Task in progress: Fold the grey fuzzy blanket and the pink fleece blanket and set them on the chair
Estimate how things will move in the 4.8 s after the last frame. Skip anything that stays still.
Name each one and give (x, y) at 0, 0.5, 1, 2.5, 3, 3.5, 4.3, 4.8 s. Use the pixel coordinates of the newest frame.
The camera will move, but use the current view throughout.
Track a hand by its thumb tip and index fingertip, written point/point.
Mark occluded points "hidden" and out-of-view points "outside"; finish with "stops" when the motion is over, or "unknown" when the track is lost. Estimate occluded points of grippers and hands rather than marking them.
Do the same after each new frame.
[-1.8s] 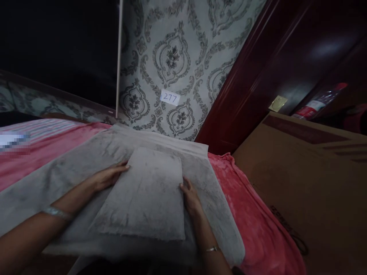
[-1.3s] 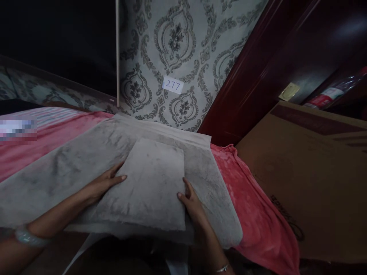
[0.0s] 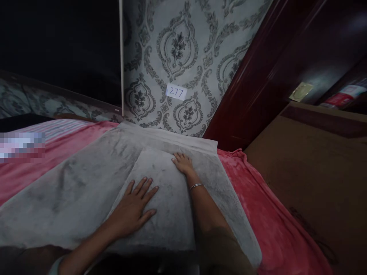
left hand: (154, 210)/(159, 188) (154, 209)/(159, 188) (156, 170)/(160, 166) (149, 189)/(148, 173) (139, 214)/(140, 195) (137, 215)/(140, 194) (155, 217)/(157, 195) (155, 216)/(157, 196)
right hand: (173, 159)/(174, 153) (170, 160)/(172, 151) (165, 165)/(167, 156) (169, 164)/(173, 158) (151, 176)/(150, 165) (173, 157)/(175, 152) (173, 189)/(172, 175) (186, 176)/(186, 167)

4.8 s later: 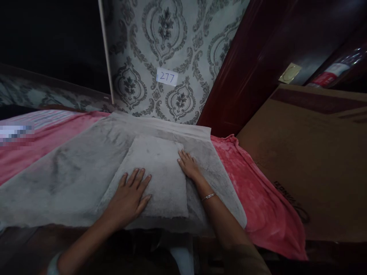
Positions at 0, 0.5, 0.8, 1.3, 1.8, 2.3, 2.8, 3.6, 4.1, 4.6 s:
left hand: (149, 195)/(151, 177) (135, 206)/(139, 187) (132, 208)/(138, 189) (132, 206)/(138, 190) (131, 207)/(137, 190) (133, 206)/(138, 189) (133, 204)/(138, 187) (137, 206)/(142, 189) (148, 215)/(160, 201) (148, 218)/(161, 204)
right hand: (179, 160)/(179, 152) (134, 175)/(128, 164) (138, 154)/(135, 147) (150, 139)/(151, 135) (131, 153)/(129, 146) (141, 138)/(142, 134) (165, 149)/(166, 142) (159, 162)/(156, 152) (170, 164)/(168, 154) (173, 167)/(171, 157)

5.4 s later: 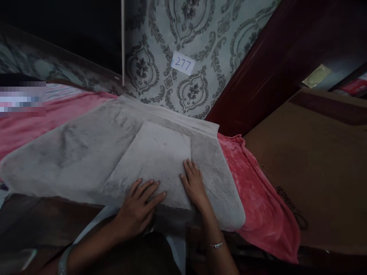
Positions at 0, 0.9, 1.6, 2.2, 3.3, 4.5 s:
left hand: (150, 205)/(164, 195) (126, 198)/(137, 185) (138, 205)/(146, 189) (131, 196)/(145, 184) (144, 178)/(151, 164) (148, 202)/(162, 187)
right hand: (182, 175)/(183, 162) (165, 161)/(166, 148) (138, 153)/(134, 143) (143, 139)/(143, 131) (187, 136)/(189, 134) (174, 181)/(173, 166)

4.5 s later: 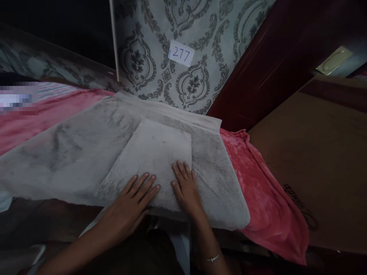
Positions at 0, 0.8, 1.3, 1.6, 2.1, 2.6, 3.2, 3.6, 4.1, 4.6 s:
left hand: (145, 204)/(160, 188) (170, 193)/(173, 171) (148, 172)/(145, 154) (146, 179)/(144, 154) (149, 182)/(144, 154) (148, 181)/(145, 154) stops
right hand: (174, 181)/(172, 166) (176, 180)/(174, 165) (177, 180)/(175, 166) (154, 179)/(153, 159) (172, 171)/(176, 156) (157, 164)/(156, 148) (178, 140)/(182, 133) (150, 144)/(151, 133) (157, 131)/(158, 125) (183, 138)/(189, 130)

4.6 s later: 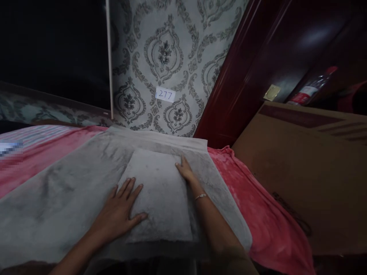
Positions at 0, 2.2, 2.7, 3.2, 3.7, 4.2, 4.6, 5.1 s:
right hand: (176, 163)/(181, 155) (186, 188)/(182, 176) (188, 187)/(185, 173) (181, 188)/(186, 174) (140, 223)/(135, 202) (142, 221)/(136, 200) (144, 220)/(136, 201) (145, 220)/(140, 200)

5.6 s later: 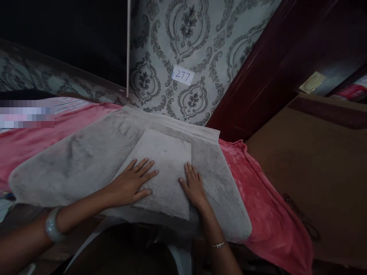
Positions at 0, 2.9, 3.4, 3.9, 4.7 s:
small grey fuzzy blanket: (158, 170) (153, 172) (190, 164) outside outside
left hand: (151, 192)/(158, 173) (132, 150)/(135, 147) unknown
right hand: (180, 178)/(183, 165) (183, 172)/(181, 168) (209, 178)/(207, 164) unknown

